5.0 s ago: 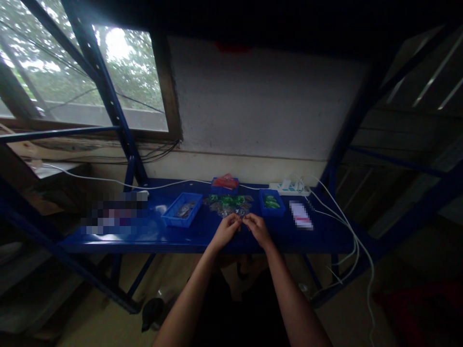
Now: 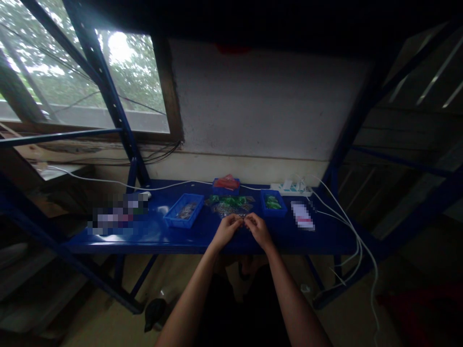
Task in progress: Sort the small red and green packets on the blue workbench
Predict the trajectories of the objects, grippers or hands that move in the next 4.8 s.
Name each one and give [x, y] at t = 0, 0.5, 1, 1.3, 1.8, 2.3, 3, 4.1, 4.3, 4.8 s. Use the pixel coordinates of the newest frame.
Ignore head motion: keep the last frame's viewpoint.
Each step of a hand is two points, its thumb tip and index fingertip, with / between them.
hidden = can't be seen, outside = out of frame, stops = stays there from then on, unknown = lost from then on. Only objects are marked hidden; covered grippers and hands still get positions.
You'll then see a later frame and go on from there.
left hand: [243, 220]/[241, 223] [243, 219]/[241, 224] [242, 217]/[241, 224] [244, 218]/[242, 223] [244, 218]/[243, 219] [243, 216]/[242, 221] [243, 217]/[241, 222] [240, 213]/[235, 219] [238, 210]/[237, 219] [242, 216]/[238, 217]

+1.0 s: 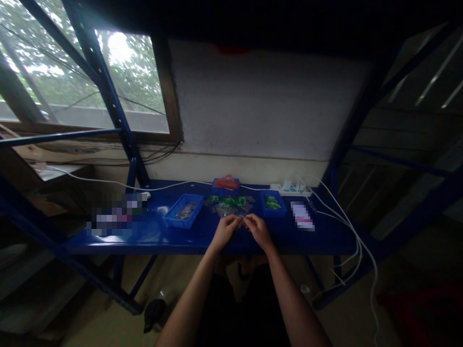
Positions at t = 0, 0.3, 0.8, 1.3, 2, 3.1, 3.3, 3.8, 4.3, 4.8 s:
small clear plastic packet: [242, 222] [243, 221] [242, 221] [242, 221] [242, 222] [240, 218] [238, 219] [241, 219] [212, 204] hidden
left hand: [242, 217]/[241, 224] [244, 218]/[242, 223] [244, 218]/[242, 220] [243, 217]/[242, 222] [243, 217]/[241, 222] [240, 213]/[235, 219] [237, 211]/[237, 219] [242, 216]/[238, 217] [213, 206]/[213, 204] [200, 205]/[199, 205]

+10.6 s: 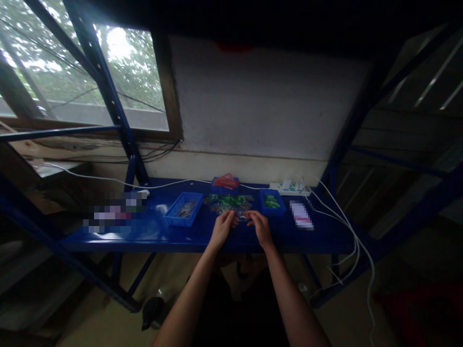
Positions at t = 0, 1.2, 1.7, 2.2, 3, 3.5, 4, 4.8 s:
small clear plastic packet: hidden hidden hidden hidden [214, 205] [238, 214] [239, 219] [242, 219]
left hand: [236, 211]/[237, 214] [201, 205]/[203, 203] [207, 210]/[211, 213] [207, 199]/[208, 201] [215, 208]/[215, 208] [239, 213]/[237, 213] [239, 215]/[240, 220] [242, 219]/[241, 220]
right hand: [250, 213]/[244, 213] [246, 215]/[243, 215] stops

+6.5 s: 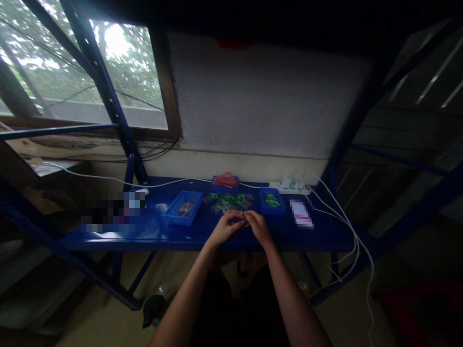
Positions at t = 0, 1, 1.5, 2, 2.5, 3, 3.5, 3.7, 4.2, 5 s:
small clear plastic packet: [243, 219] [241, 214] [240, 218] [241, 217] [240, 218] [240, 215] [238, 213] [214, 204] hidden hidden
left hand: [244, 221]/[245, 219] [238, 216]/[238, 216] [237, 210]/[238, 216] [240, 217]/[240, 218] [239, 215]/[242, 216] [238, 217]/[238, 218] [234, 213]/[235, 214] [213, 203]/[214, 203] [193, 205]/[193, 206] [233, 212]/[235, 213]

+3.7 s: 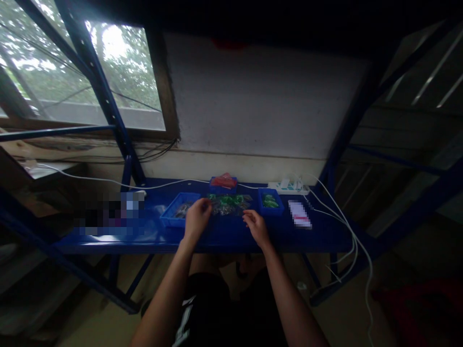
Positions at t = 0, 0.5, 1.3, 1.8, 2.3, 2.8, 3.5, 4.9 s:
left hand: [210, 204]/[212, 204] [191, 207]/[191, 207] [231, 214]/[234, 214] [235, 215]/[235, 216] [238, 217]/[236, 223] [238, 216]/[236, 223] [236, 215]/[233, 216] [236, 218]/[236, 217]

